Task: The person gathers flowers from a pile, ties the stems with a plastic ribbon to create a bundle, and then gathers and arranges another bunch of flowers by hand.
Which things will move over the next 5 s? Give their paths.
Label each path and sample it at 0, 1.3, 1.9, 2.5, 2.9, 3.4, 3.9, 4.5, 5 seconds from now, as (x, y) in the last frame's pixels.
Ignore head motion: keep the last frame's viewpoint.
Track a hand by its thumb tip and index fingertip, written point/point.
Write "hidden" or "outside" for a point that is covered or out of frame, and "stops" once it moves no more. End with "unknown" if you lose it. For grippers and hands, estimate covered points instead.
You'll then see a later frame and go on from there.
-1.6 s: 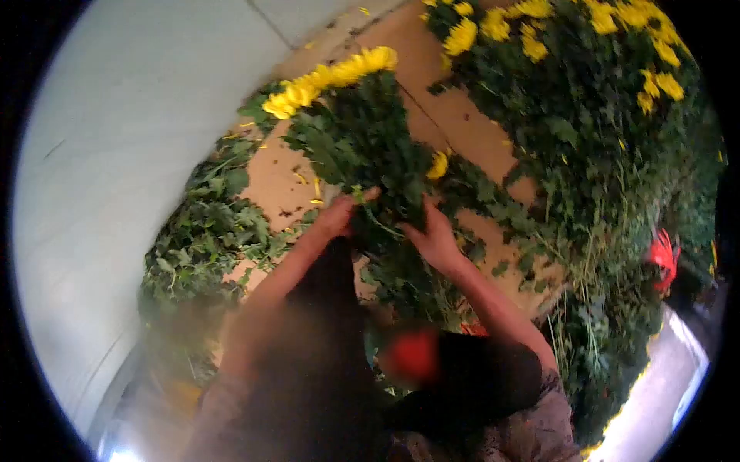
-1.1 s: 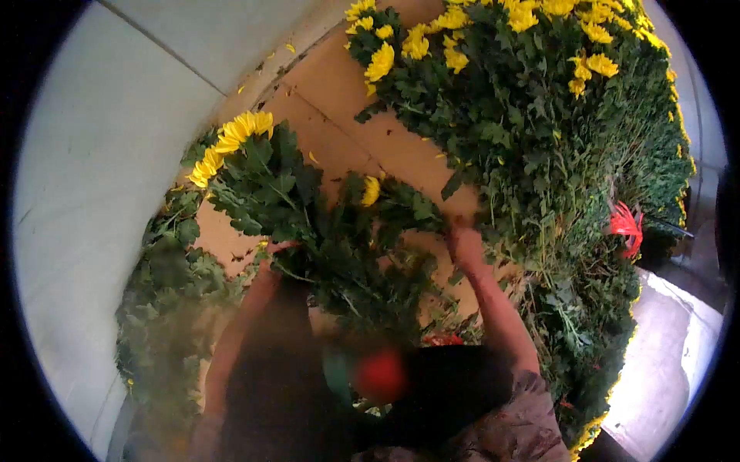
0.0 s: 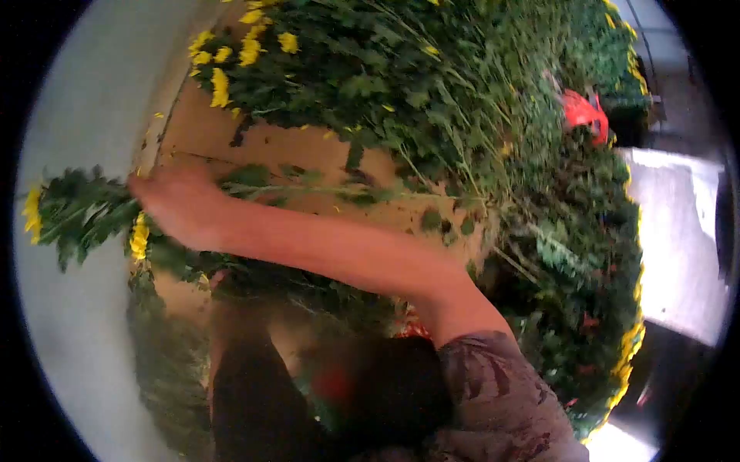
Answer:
bunch of yellow chrysanthemums: (231, 275) (232, 250) (237, 253) (228, 255) (222, 248) (224, 245) (224, 247) (225, 248) (218, 252)
leafy yellow chrysanthemum stem: (173, 191) (163, 214) stops
yellow chrysanthemum stems: hidden (341, 75) (329, 114) (273, 153) (264, 158) (250, 202) (239, 239) hidden hidden
leafy yellow chrysanthemum stem: hidden hidden hidden hidden hidden (209, 238) (209, 238) (254, 164) (288, 161)
left hand: (233, 270)/(235, 259) (230, 277)/(231, 265) (230, 284)/(229, 270) (228, 285)/(235, 276) (221, 266)/(231, 254) (245, 266)/(233, 245) (225, 266)/(225, 246) (229, 270)/(234, 255) (217, 260)/(229, 246)
right hand: (167, 202)/(154, 179) (385, 112)/(382, 81) (365, 121)/(357, 99) (288, 174)/(290, 155) (287, 178)/(286, 159) (297, 236)/(291, 218) (283, 272)/(271, 251) (291, 191)/(287, 172) (272, 277)/(243, 257)

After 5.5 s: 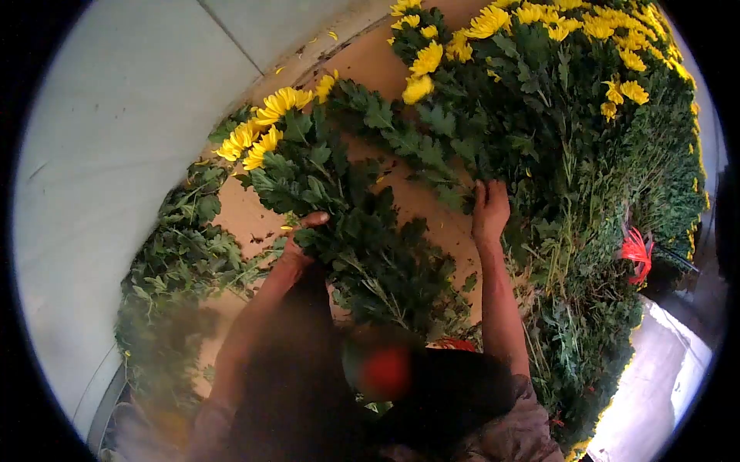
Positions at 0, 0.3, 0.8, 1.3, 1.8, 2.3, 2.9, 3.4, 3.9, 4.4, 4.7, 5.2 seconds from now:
bunch of yellow chrysanthemums: (335, 208) (340, 208) (338, 209) (341, 206) (334, 206) (333, 209) (335, 216) (329, 214) (354, 205) (365, 206) (356, 204) (349, 203)
leafy yellow chrysanthemum stem: (465, 162) (459, 162) (409, 167) (359, 208) hidden hidden hidden hidden hidden hidden hidden hidden
yellow chrysanthemum stems: hidden hidden hidden hidden (567, 113) (546, 145) (467, 153) (352, 197) hidden hidden hidden hidden
left hand: (325, 215)/(339, 210) (324, 212)/(336, 209) (331, 209)/(342, 206) (339, 232)/(343, 216) (321, 217)/(332, 212) (317, 218)/(327, 213) (314, 227)/(325, 220) (326, 221)/(340, 213) (352, 237)/(353, 215) (354, 228)/(361, 214) (357, 247)/(363, 224) (345, 243)/(353, 222)
right hand: (479, 187)/(485, 184) (471, 203)/(473, 197) (420, 219)/(424, 194) (369, 264)/(365, 230) (561, 147)/(587, 139) (555, 179)/(564, 174) (483, 185)/(492, 172) (381, 245)/(371, 213) (373, 228)/(394, 182) (397, 213)/(402, 198) (382, 210)/(396, 181) (378, 204)/(394, 172)

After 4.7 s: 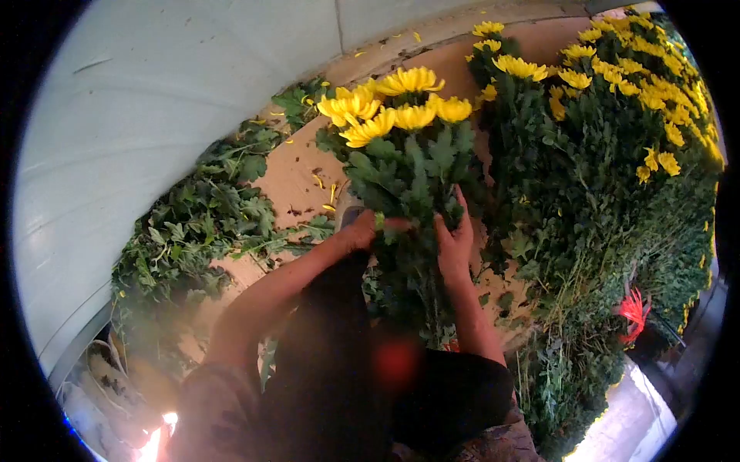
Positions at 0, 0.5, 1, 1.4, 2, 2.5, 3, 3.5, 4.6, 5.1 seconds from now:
bunch of yellow chrysanthemums: (410, 202) (404, 199) (406, 202) (392, 203) hidden hidden hidden hidden hidden hidden
small bunch of yellow chrysanthemums: (520, 162) (520, 162) (520, 162) (520, 162) (520, 162) (431, 176) (426, 188) (424, 183) (441, 176) (438, 172)
left hand: (401, 243)/(410, 222) (388, 236)/(402, 218) (381, 234)/(389, 225) (381, 224)/(392, 217) unknown
right hand: (436, 214)/(453, 190) (433, 207)/(453, 181) (442, 221)/(460, 193) (425, 236)/(425, 210) (511, 220)/(535, 205) (433, 219)/(462, 189) (462, 228)/(458, 205) (587, 167)/(600, 161) (463, 195)/(482, 162) (453, 183)/(463, 154)

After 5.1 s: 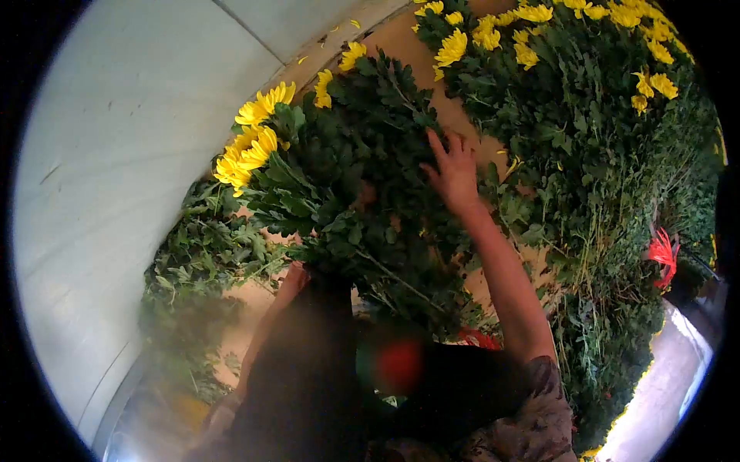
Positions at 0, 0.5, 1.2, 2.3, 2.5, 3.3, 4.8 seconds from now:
small bunch of yellow chrysanthemums: (410, 156) (420, 160) (446, 118) hidden hidden hidden hidden
right hand: (430, 163)/(430, 130) (440, 186)/(435, 153) (475, 211)/(470, 164) unknown

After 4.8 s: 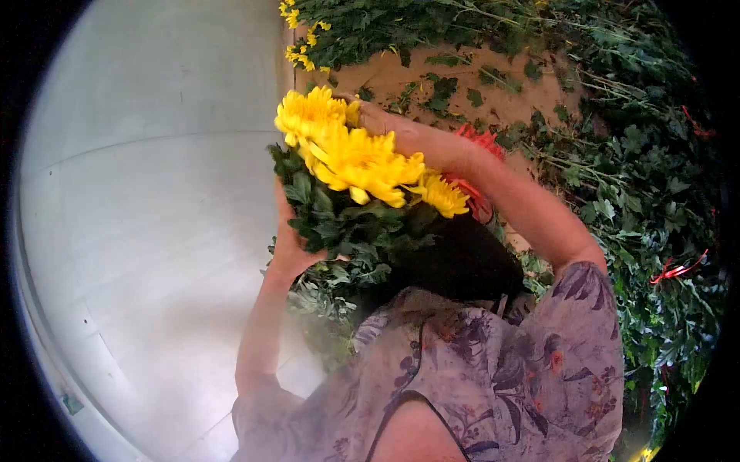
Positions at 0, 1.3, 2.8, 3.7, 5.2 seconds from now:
bunch of yellow chrysanthemums: (353, 214) (319, 229) (337, 196) (356, 199) (272, 205)
left hand: (343, 245)/(290, 169) (360, 242)/(305, 208) (355, 260)/(317, 222) (358, 274)/(306, 206) (286, 271)/(287, 241)
right hand: (376, 113)/(351, 96) (350, 240)/(280, 193) (326, 244)/(323, 224) (417, 125)/(421, 106) (510, 98)/(499, 100)

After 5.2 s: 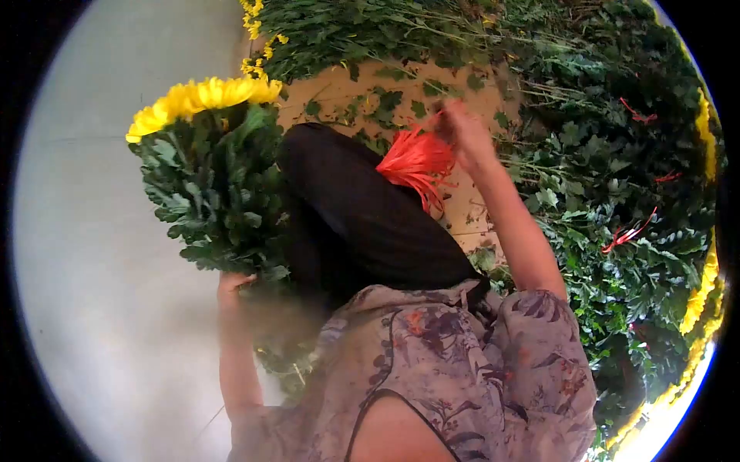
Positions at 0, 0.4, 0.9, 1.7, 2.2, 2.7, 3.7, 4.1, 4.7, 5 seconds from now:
bunch of yellow chrysanthemums: (225, 208) (148, 279) (252, 212) (295, 226) (302, 229) (292, 240) (293, 229) (290, 231) (278, 238) (290, 236)
red plastic ribbon strip: (435, 125) outside (302, 284) (256, 209) (255, 204) (267, 219) (277, 216) (267, 210) (255, 221) (271, 230)
left hand: (240, 275)/(240, 245) (211, 309)/(205, 269) (256, 257)/(241, 207) (286, 213)/(282, 211) (288, 214)/(283, 212) (267, 232)/(263, 223) (272, 218)/(267, 212) (265, 209)/(253, 208) (254, 205)/(256, 217) (241, 203)/(251, 209)
right hand: (453, 98)/(442, 102) (394, 20)/(381, 10) (296, 294)/(288, 285) (246, 216)/(250, 192) (255, 212)/(266, 200) (266, 187)/(276, 188) (280, 209)/(282, 199) (275, 207)/(272, 197) (284, 249)/(283, 242) (307, 256)/(309, 249)

